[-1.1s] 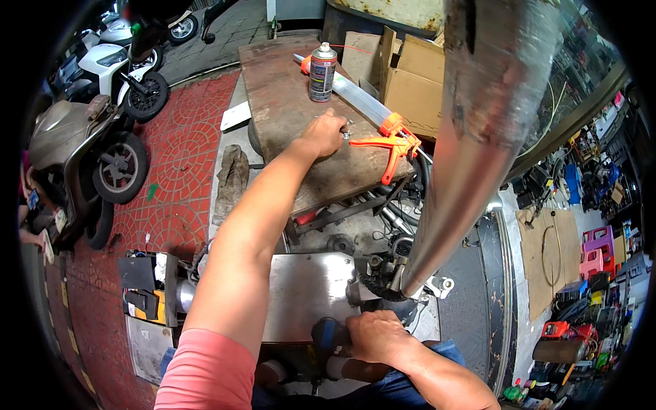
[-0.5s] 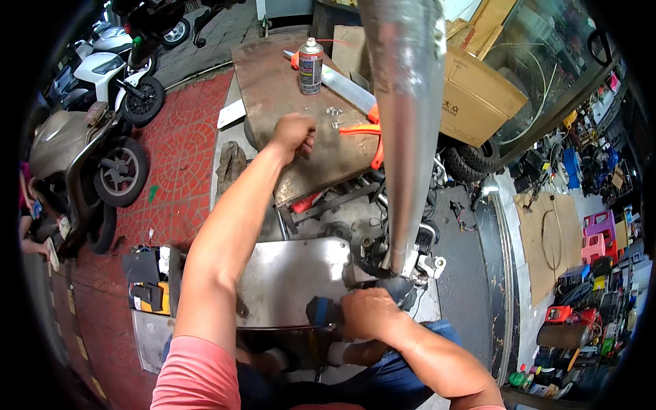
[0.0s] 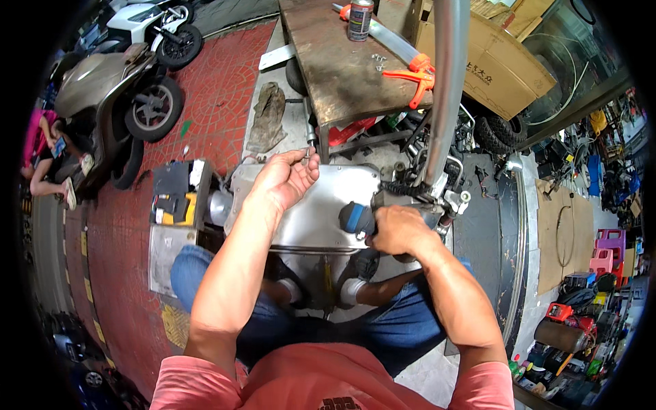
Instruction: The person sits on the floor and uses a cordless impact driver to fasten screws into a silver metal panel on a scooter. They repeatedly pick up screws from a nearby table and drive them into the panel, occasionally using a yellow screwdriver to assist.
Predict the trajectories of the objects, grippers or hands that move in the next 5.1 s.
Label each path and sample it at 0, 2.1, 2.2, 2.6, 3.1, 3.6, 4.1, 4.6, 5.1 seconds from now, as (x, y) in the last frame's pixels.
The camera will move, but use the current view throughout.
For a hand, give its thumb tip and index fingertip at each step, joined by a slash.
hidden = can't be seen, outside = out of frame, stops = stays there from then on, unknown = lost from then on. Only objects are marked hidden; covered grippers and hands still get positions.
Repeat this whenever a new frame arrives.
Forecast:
blue cordless impact driver: (359, 218) (384, 219) (383, 218) (370, 160) (362, 149) stops
small silver screw: (308, 153) (350, 208) (353, 207) (350, 169) (343, 166) stops
left hand: (303, 148)/(310, 150) (346, 200)/(351, 202) (346, 200)/(350, 202) (338, 169)/(342, 169) stops
right hand: (375, 239)/(387, 230) (378, 246)/(383, 233) (375, 244)/(387, 240) (357, 186)/(368, 187) (354, 172)/(361, 175) stops

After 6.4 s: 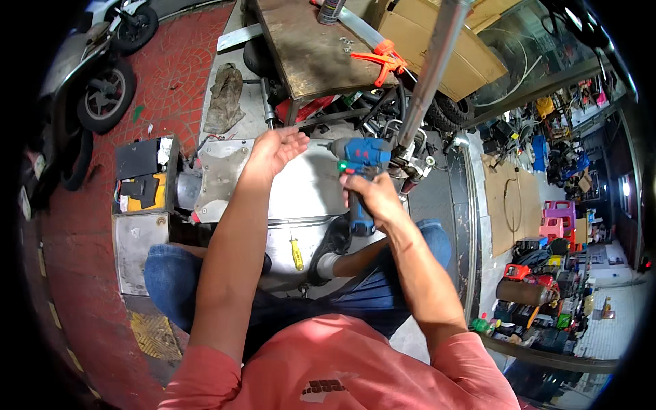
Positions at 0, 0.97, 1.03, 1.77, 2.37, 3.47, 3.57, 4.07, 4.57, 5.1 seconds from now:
blue cordless impact driver: (362, 160) (357, 196) (355, 199) (367, 220) (358, 220) (374, 217) (381, 214) (371, 179) (368, 171) (367, 170)
small silver screw: (286, 142) (327, 166) (327, 167) (345, 182) (336, 183) (345, 204) (352, 202) (348, 190) (342, 182) (341, 181)
left hand: (290, 132)/(297, 130) (326, 150)/(330, 149) (327, 152)/(331, 151) (341, 175)/(350, 170) (333, 180)/(338, 173) (341, 197)/(346, 197) (345, 199)/(351, 198) (343, 198)/(345, 186) (318, 178)/(324, 172) (319, 178)/(324, 173)
right hand: (343, 178)/(343, 179) (346, 211)/(352, 200) (346, 214)/(351, 202) (362, 234)/(368, 223) (360, 230)/(368, 226) (361, 235)/(368, 228) (365, 232)/(370, 228) (364, 203)/(374, 203) (366, 197)/(375, 193) (369, 195)/(379, 191)

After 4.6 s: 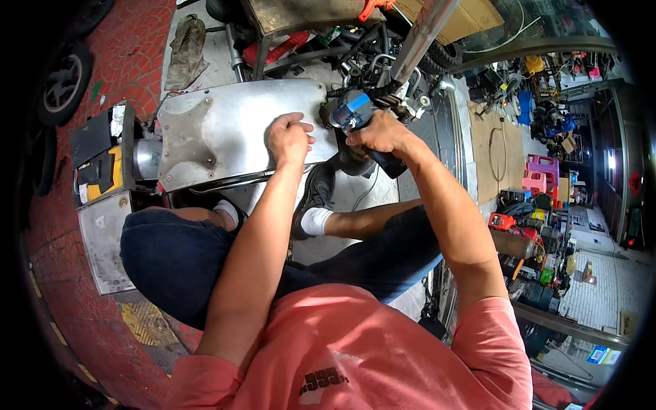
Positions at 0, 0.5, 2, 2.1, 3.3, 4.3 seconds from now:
left hand: (295, 122)/(302, 115) (296, 122)/(302, 116) (301, 125)/(309, 119) (301, 125)/(308, 119) (305, 127)/(311, 122) (316, 132)/(313, 130)
right hand: (352, 140)/(361, 136) (355, 138)/(365, 134) (364, 136)/(374, 125) stops

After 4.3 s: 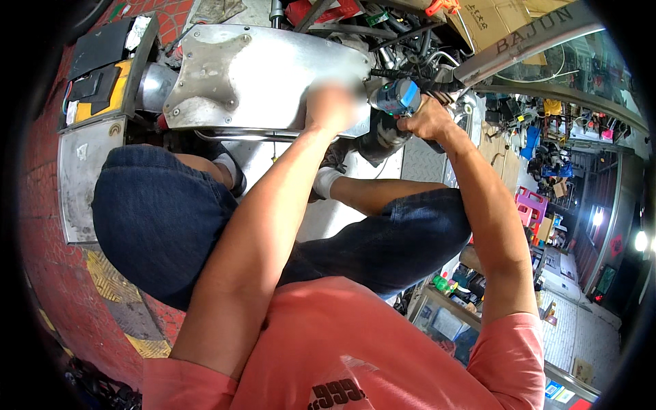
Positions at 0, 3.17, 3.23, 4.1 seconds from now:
blue cordless impact driver: (399, 99) (386, 117) (387, 118) (473, 61)
left hand: (347, 106)/(345, 103) outside outside outside/(366, 2)
right hand: (399, 123)/(407, 115) (410, 132)/(411, 124) (409, 133)/(411, 124) (445, 90)/(436, 74)

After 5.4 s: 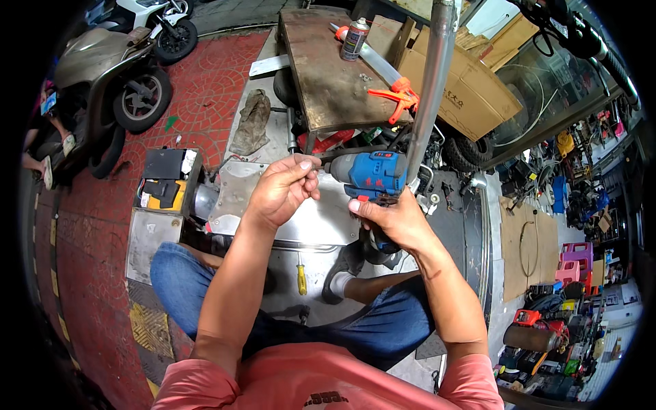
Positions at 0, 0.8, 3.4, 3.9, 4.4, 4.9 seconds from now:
blue cordless impact driver: (373, 177) (377, 185) (274, 215) (279, 213) (275, 213) (310, 208)
small silver screw: (317, 169) (360, 184) hidden hidden hidden hidden
silver scooter steering column: (434, 82) (434, 82) (426, 104) (426, 126) (415, 126) (416, 125)
left hand: (306, 161)/(317, 162) (360, 179)/(363, 183) (263, 191)/(296, 183) (268, 189)/(301, 183) (266, 189)/(298, 185) (309, 178)/(324, 189)
right hand: (350, 208)/(354, 190) (366, 192)/(361, 202) (416, 78)/(412, 94) (427, 68)/(432, 88) (417, 54)/(436, 55) (358, 219)/(374, 213)

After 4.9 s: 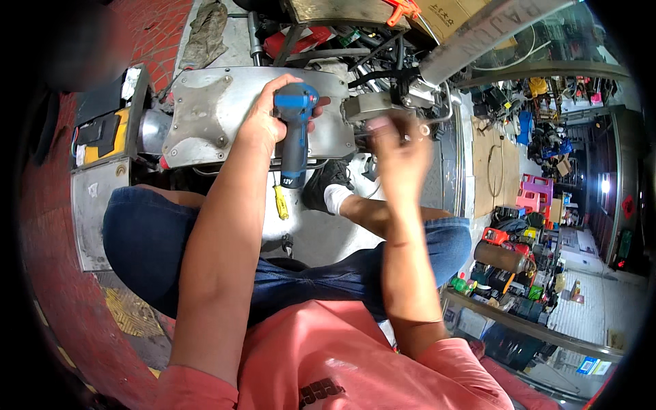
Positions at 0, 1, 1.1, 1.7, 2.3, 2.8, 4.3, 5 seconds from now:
blue cordless impact driver: (295, 113) (372, 96) (371, 96) (367, 96) (372, 91) (372, 93) stops
left hand: (295, 76)/(311, 90) (369, 74)/(353, 91) (368, 77)/(353, 94) (360, 80)/(349, 98) (377, 55)/(368, 77) (381, 59)/(366, 79) (378, 63)/(366, 79) (376, 63)/(364, 82)
right hand: (374, 122)/(387, 116) (374, 97)/(354, 103) (373, 99)/(353, 104) (367, 92)/(348, 100) (370, 88)/(354, 93) (379, 88)/(357, 102) (377, 90)/(357, 104) (368, 88)/(353, 99)

